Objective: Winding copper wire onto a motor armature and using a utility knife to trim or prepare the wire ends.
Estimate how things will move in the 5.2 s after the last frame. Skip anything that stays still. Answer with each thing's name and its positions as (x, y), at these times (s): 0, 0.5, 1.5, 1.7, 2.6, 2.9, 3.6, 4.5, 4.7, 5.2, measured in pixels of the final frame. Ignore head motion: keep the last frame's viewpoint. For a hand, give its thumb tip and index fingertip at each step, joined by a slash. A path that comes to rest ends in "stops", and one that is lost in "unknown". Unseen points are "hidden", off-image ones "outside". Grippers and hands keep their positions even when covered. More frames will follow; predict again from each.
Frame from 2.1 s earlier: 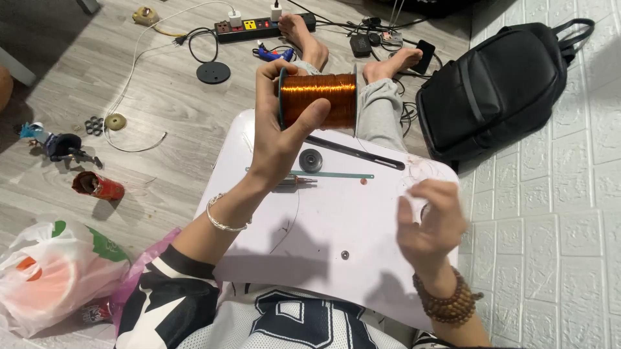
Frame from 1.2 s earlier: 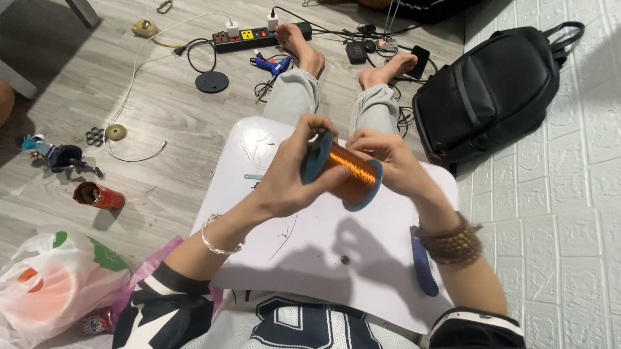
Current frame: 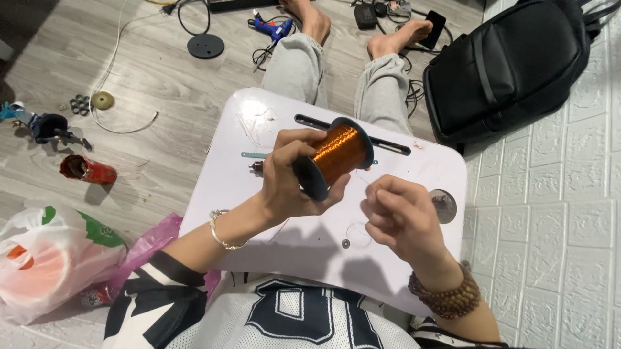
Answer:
spool of copper wire with blue ends: (335, 157) (329, 152) (320, 126) (329, 141) (324, 181) (315, 128) (326, 128) (332, 124) (339, 121) (332, 113)
left hand: (348, 175)/(311, 148) (326, 155)/(310, 120) (333, 135)/(295, 104) (331, 140)/(309, 107) (329, 196)/(329, 155) (318, 141)/(304, 104) (318, 129)/(300, 84) (327, 130)/(315, 85) (349, 143)/(314, 89) (351, 128)/(304, 95)
right hand: (381, 192)/(372, 203) (345, 184)/(348, 199) (352, 181)/(335, 182) (342, 188)/(331, 196) (366, 169)/(361, 171) (374, 157)/(364, 163) (345, 189)/(340, 201) (349, 189)/(334, 178) (343, 193)/(366, 152) (347, 189)/(340, 197)

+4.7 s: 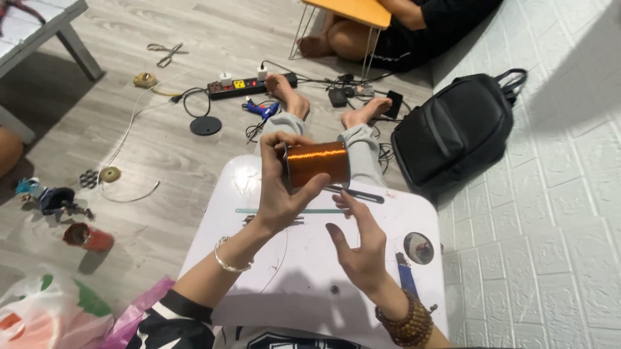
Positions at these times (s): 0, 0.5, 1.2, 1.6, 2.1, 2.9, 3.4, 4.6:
spool of copper wire with blue ends: (316, 165) (310, 159) (301, 154) (318, 159) (321, 165) (330, 211) (309, 170) (322, 213)
left hand: (325, 181)/(296, 143) (326, 171)/(288, 147) (303, 157)/(287, 129) (323, 170)/(296, 137) (337, 178)/(298, 150) (323, 212)/(327, 178) (298, 167)/(292, 147) (332, 208)/(335, 182)
right hand: (327, 227)/(341, 190) (329, 223)/(324, 230) (309, 247)/(316, 254) (315, 238)/(347, 193) (329, 231)/(317, 233) (320, 224)/(315, 237) (321, 217)/(318, 229) (340, 187)/(332, 195)

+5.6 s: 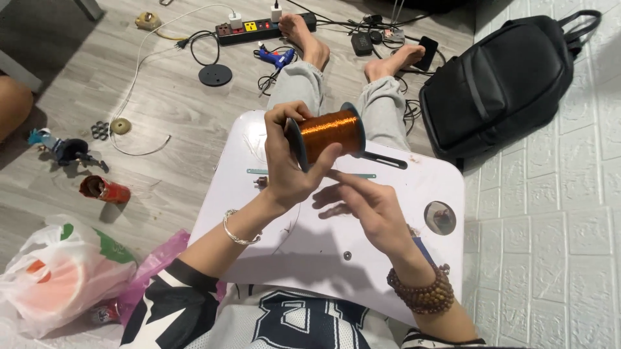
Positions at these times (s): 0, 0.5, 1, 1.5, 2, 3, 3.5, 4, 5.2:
spool of copper wire with blue ends: (326, 137) (334, 154) (342, 150) (352, 146) (357, 144) (344, 143) (358, 171) (360, 185) (335, 159)
thin strand of copper wire: hidden hidden (366, 208) (365, 194) (374, 192) (388, 190) (358, 225) (327, 260) hidden
left hand: (340, 145)/(302, 119) (345, 168)/(309, 130) (358, 164)/(316, 125) (359, 160)/(321, 118) (371, 163)/(324, 120) (358, 154)/(333, 115) (364, 191)/(345, 147) (366, 201)/(346, 164) (351, 171)/(317, 141)
right hand: (344, 189)/(324, 174) (353, 198)/(336, 202) (365, 219)/(391, 185) (370, 198)/(377, 184) (381, 200)/(384, 193) (403, 197)/(395, 196) (373, 218)/(363, 230) (364, 236)/(359, 254) (366, 216)/(354, 191)

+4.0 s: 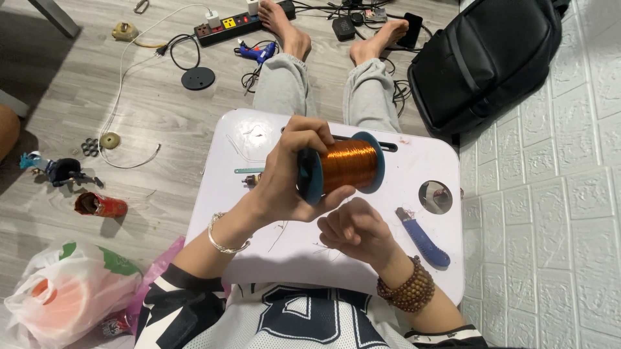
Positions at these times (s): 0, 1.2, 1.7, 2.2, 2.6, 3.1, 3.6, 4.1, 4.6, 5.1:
spool of copper wire with blue ends: (342, 167) (312, 142) (328, 155) (312, 132) (269, 129) (298, 190) (300, 190) (302, 198) (318, 235) (312, 230)
thin strand of copper wire: (322, 246) hidden hidden hidden (331, 188) (363, 214) (336, 235) (334, 227) (332, 219) (330, 211)
left hand: (350, 183)/(324, 147) (331, 154)/(291, 126) (342, 168)/(309, 136) (328, 140)/(294, 117) (275, 138)/(245, 107) (307, 199)/(293, 166) (309, 201)/(285, 179) (314, 218)/(279, 198) (315, 242)/(317, 213) (316, 247)/(323, 209)
right hand: (357, 219)/(354, 237) (355, 198)/(340, 174) (358, 202)/(355, 218) (356, 199)/(350, 211) (352, 213)/(341, 192) (379, 231)/(374, 215) (339, 280)/(333, 251) (336, 239)/(327, 232) (331, 211)/(326, 217) (338, 214)/(328, 201)

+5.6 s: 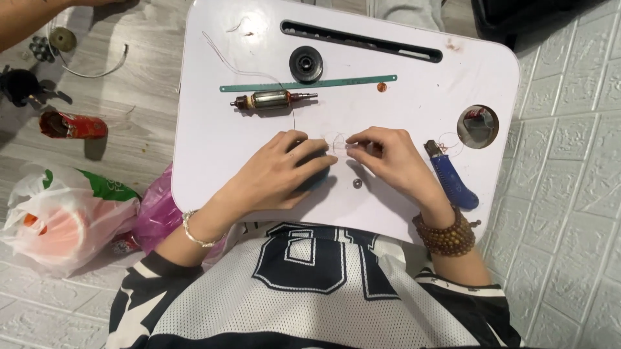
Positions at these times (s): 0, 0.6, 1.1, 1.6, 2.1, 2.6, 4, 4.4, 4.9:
thin strand of copper wire: (341, 146) (335, 135) (330, 132) (328, 126) (323, 129) (327, 123) (317, 118) stops
left hand: (312, 187)/(331, 158) (312, 144)/(315, 142) (312, 133)/(317, 133) (314, 134)/(322, 130) (308, 130)/(317, 128) (305, 127)/(313, 125) (308, 131)/(310, 127) (302, 133)/(305, 133) (299, 134)/(302, 138)
right hand: (355, 153)/(348, 143) (360, 136)/(354, 134) (340, 146)/(334, 143) (332, 134)/(328, 128) (337, 120)/(334, 125) (359, 115)/(353, 121) (319, 126)/(314, 124) (324, 121)/(319, 119) (320, 119)/(319, 116)

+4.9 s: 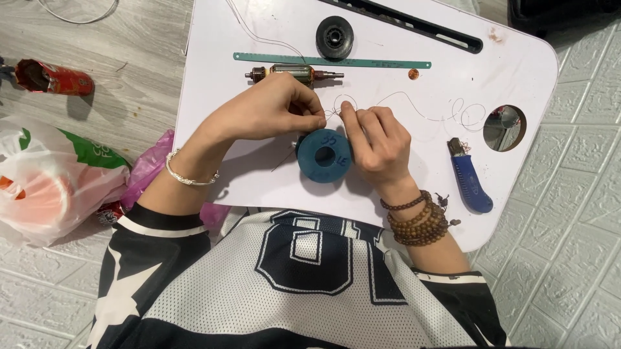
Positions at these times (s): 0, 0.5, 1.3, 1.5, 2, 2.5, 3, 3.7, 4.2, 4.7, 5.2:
thin strand of copper wire: (339, 106) (338, 103) (337, 109) (335, 106) (334, 108) (334, 107) (334, 108) (337, 108) (341, 111) (330, 99) (326, 117)
left hand: (318, 123)/(319, 127) (320, 121)/(319, 125) (321, 123)/(315, 125) (316, 123)/(315, 125) (319, 121)/(318, 122) (321, 121)/(322, 120) (319, 117)/(325, 120) (323, 118)/(329, 112) (328, 113)/(323, 111) (328, 107)/(319, 109) (323, 116)/(318, 116)
right hand: (342, 108)/(341, 104) (342, 106)/(340, 101) (344, 108)/(336, 104) (339, 114)/(329, 105) (333, 116)/(329, 107) (336, 122)/(333, 117) (341, 122)/(335, 117) (343, 122)/(341, 115) (345, 132)/(348, 133) (315, 121)/(315, 124) (333, 113)/(330, 116)

